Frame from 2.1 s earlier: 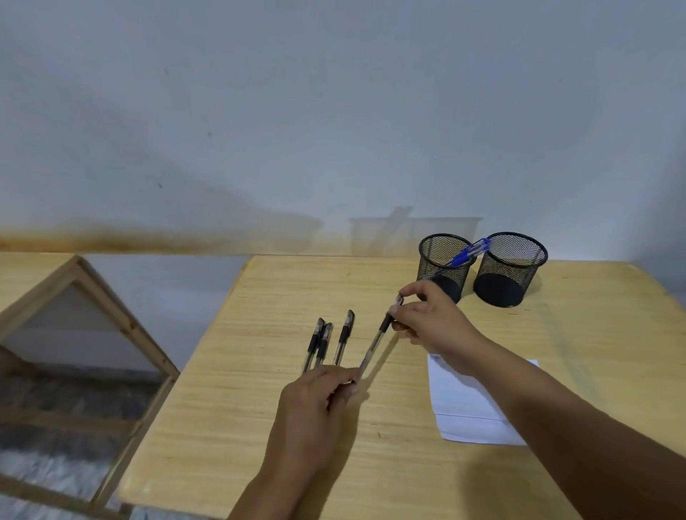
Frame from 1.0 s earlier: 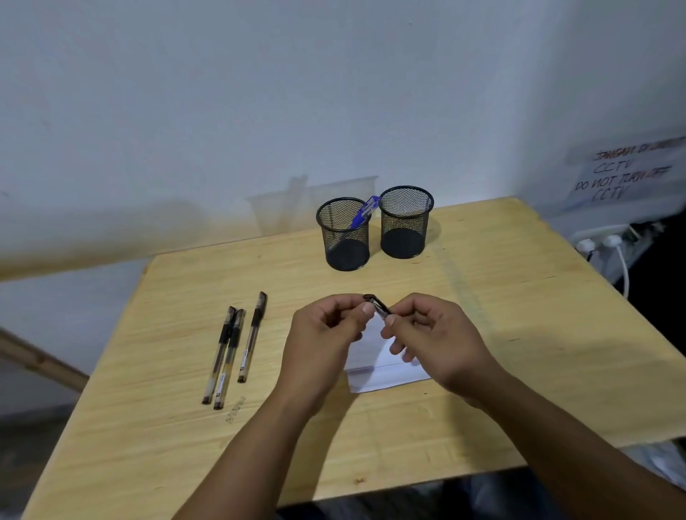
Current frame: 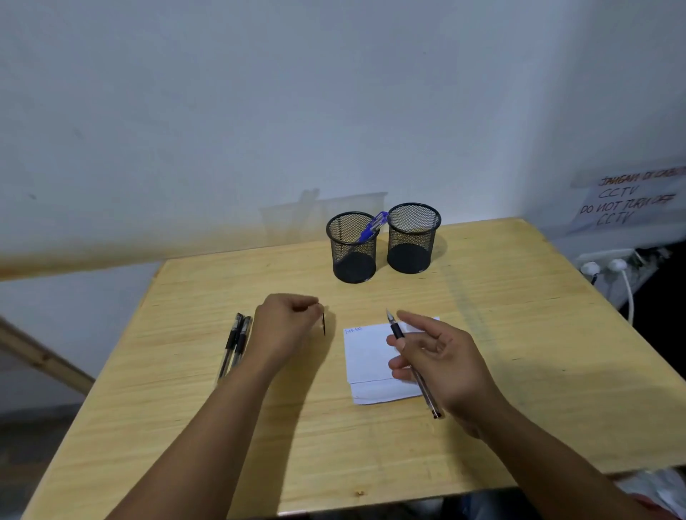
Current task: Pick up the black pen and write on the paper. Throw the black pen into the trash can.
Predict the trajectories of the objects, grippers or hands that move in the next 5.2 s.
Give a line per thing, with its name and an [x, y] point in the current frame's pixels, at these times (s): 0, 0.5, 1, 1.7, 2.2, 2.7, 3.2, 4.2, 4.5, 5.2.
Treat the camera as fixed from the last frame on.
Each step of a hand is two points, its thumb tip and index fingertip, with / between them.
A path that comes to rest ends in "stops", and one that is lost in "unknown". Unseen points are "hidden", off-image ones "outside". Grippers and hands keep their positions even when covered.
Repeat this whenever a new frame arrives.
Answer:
black gel pen: [414, 365] [423, 351] [424, 310] [405, 298] [401, 303] [402, 302] [423, 292] [474, 330] [467, 330] [477, 332]
clear pen cap with black clip: [323, 318] [320, 320] [317, 321] [317, 321] [317, 321] [317, 321] [317, 321] [317, 314] [332, 316] [404, 326]
left hand: [319, 303]/[319, 299] [336, 329]/[334, 328] [368, 371]/[346, 330] [367, 367]/[343, 322] [368, 368]/[344, 322] [368, 369]/[344, 323] [367, 369]/[344, 328] [323, 311]/[329, 306] [326, 310]/[325, 303] [390, 328]/[394, 323]
right hand: [400, 340]/[397, 311] [410, 320]/[395, 310] [392, 309]/[387, 294] [375, 314]/[376, 312] [372, 319]/[372, 318] [373, 319]/[374, 318] [391, 308]/[392, 299] [431, 348]/[431, 336] [417, 347]/[420, 331] [433, 337]/[442, 322]

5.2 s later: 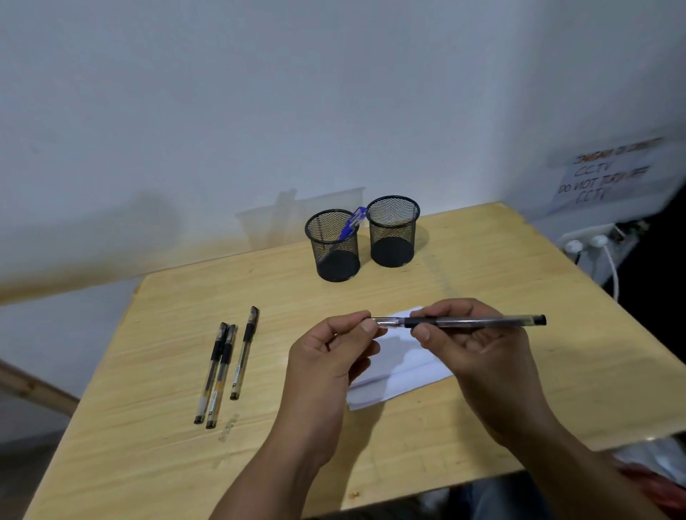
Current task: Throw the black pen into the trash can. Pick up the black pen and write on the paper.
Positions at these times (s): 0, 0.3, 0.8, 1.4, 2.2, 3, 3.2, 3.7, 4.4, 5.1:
black gel pen: [459, 322] [486, 330] [569, 325] outside hidden hidden hidden hidden hidden hidden
clear pen cap with black clip: [386, 322] [413, 324] [492, 333] outside hidden hidden hidden hidden hidden hidden
black gel pen: [244, 353] [244, 353] [244, 353] [244, 353] [244, 353] [244, 353] [244, 353] [244, 348] [277, 309] [389, 341]
clear pen cap with black clip: [254, 315] [254, 315] [254, 315] [254, 315] [254, 315] [254, 315] [254, 315] [256, 314] [278, 254] [361, 291]
left hand: [372, 325]/[376, 320] [402, 326]/[409, 318] [485, 340]/[483, 337] [677, 440]/[654, 372] [647, 438]/[643, 378] [480, 344]/[482, 312] [362, 359]/[366, 336] [219, 404]/[240, 376] [283, 377]/[284, 358] [349, 285]/[354, 275]
right hand: [415, 331]/[422, 315] [437, 335]/[444, 317] [518, 328]/[518, 315] outside outside [606, 343]/[601, 312] [444, 320]/[430, 299] [247, 321]/[245, 296] [267, 271]/[266, 261] [366, 303]/[359, 307]

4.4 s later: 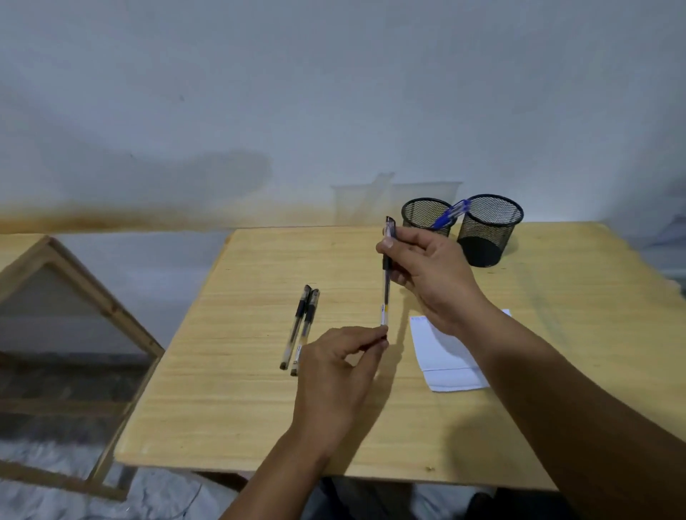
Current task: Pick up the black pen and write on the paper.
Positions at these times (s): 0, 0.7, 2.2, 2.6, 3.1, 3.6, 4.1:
black gel pen: [386, 279] [496, 332] [489, 346] [510, 294] [481, 282] [480, 288] [480, 294]
clear pen cap with black clip: [389, 228] [470, 279] [376, 302] stops
left hand: [379, 344]/[387, 326] [463, 270]/[468, 261] [437, 350]/[414, 305] stops
right hand: [382, 242]/[382, 232] [476, 291]/[467, 294] [484, 325]/[482, 295] [474, 290]/[475, 274] [447, 299]/[448, 296] [443, 301]/[445, 302] [443, 304]/[444, 305]

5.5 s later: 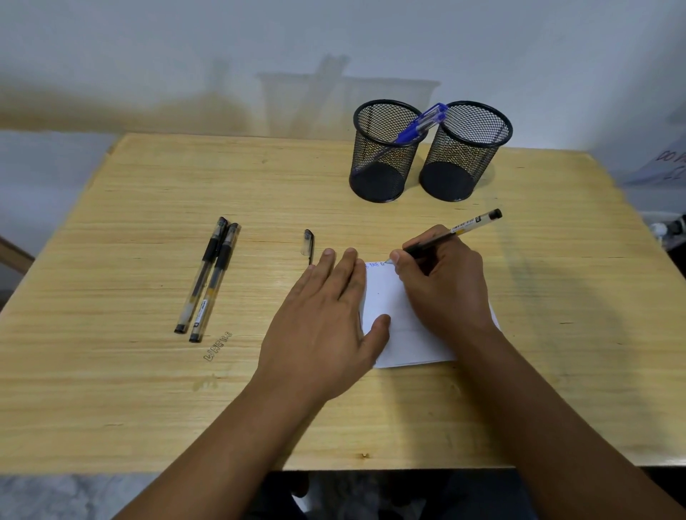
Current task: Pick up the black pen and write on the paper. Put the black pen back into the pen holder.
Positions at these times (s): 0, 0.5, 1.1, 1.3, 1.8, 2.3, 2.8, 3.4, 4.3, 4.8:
black gel pen: [446, 236] [448, 234] [452, 235] [476, 231] [503, 246] [544, 282] [537, 287] [507, 314] [478, 133] [427, 115]
clear pen cap with black clip: [309, 244] [309, 244] [309, 244] [309, 244] [309, 244] [321, 244] [377, 288] [421, 321] hidden hidden
left hand: [385, 310]/[362, 249] [386, 311]/[361, 250] [385, 311]/[360, 250] [384, 310]/[358, 249] [372, 285]/[360, 239] [312, 241]/[327, 240] [369, 303]/[374, 290] [404, 327]/[415, 316] [390, 208]/[378, 177] [409, 183]/[373, 166]
right hand: [396, 250]/[402, 250] [398, 250]/[405, 249] [402, 247]/[408, 250] [424, 235]/[422, 240] [445, 251]/[439, 255] [474, 287]/[472, 290] [460, 290]/[463, 282] [439, 330]/[460, 311] [495, 169]/[487, 156] [446, 101]/[431, 112]

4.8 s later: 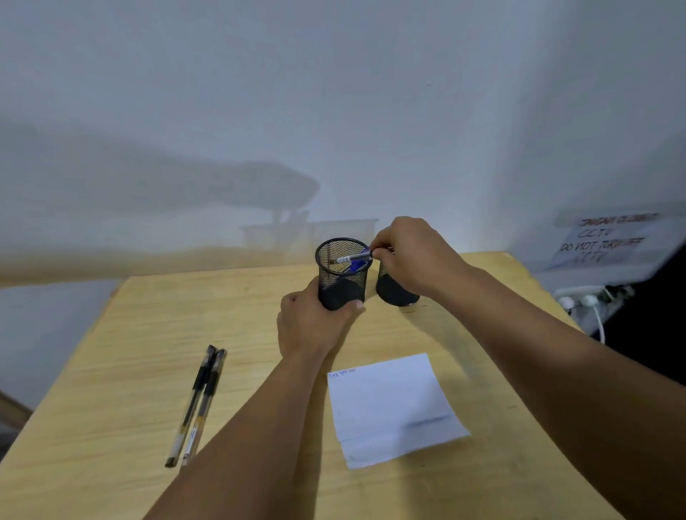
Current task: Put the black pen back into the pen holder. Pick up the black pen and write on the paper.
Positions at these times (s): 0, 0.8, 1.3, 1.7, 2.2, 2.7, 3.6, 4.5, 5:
black gel pen: [367, 254] hidden hidden [354, 270] stops
black gel pen: [204, 407] [204, 407] [204, 407] [217, 407] [345, 352] [404, 398] [387, 403] [420, 420] [430, 369]
clear pen cap with black clip: [220, 359] [217, 357] [216, 356] [227, 357] [354, 300] [379, 344] [369, 360] [288, 365] [288, 365]
left hand: [364, 300]/[336, 287] [271, 366]/[277, 348] [182, 474]/[193, 461] [192, 476]/[203, 472] [325, 432]/[325, 420] [366, 392]/[373, 379] [359, 343]/[366, 339] [333, 374]/[335, 362] [363, 419]/[336, 362]
right hand: [379, 244]/[370, 249] [300, 291]/[291, 272] [208, 354]/[219, 349] [226, 350]/[229, 343] [348, 320]/[347, 311] [387, 353]/[377, 352] [376, 367]/[362, 381] [414, 381]/[399, 358] [394, 357]/[395, 331]

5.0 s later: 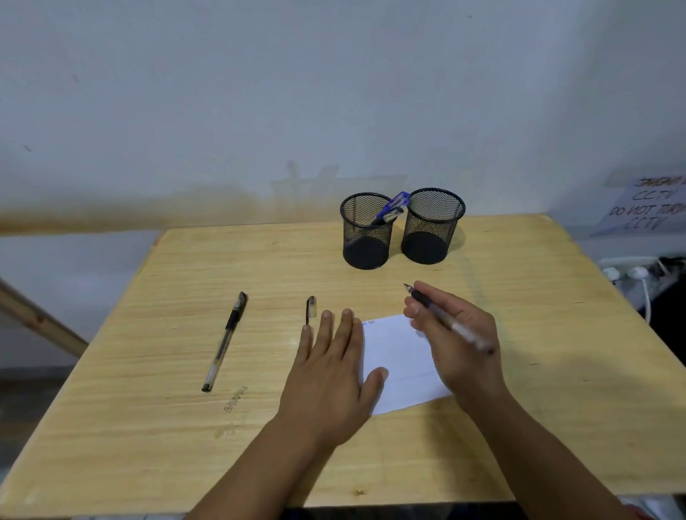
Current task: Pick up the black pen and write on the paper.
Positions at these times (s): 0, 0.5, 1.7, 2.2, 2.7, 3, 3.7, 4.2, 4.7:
black gel pen: [449, 319] [426, 289] [422, 297] [423, 298] [425, 296] [424, 295] [426, 294] [431, 293] [466, 289]
right hand: [413, 306]/[416, 282] [394, 293]/[391, 291] [384, 308]/[388, 310] [385, 310]/[390, 312] [389, 310]/[393, 313] [387, 309]/[392, 310] [388, 308]/[394, 310] [392, 304]/[398, 307] [425, 290]/[423, 293]

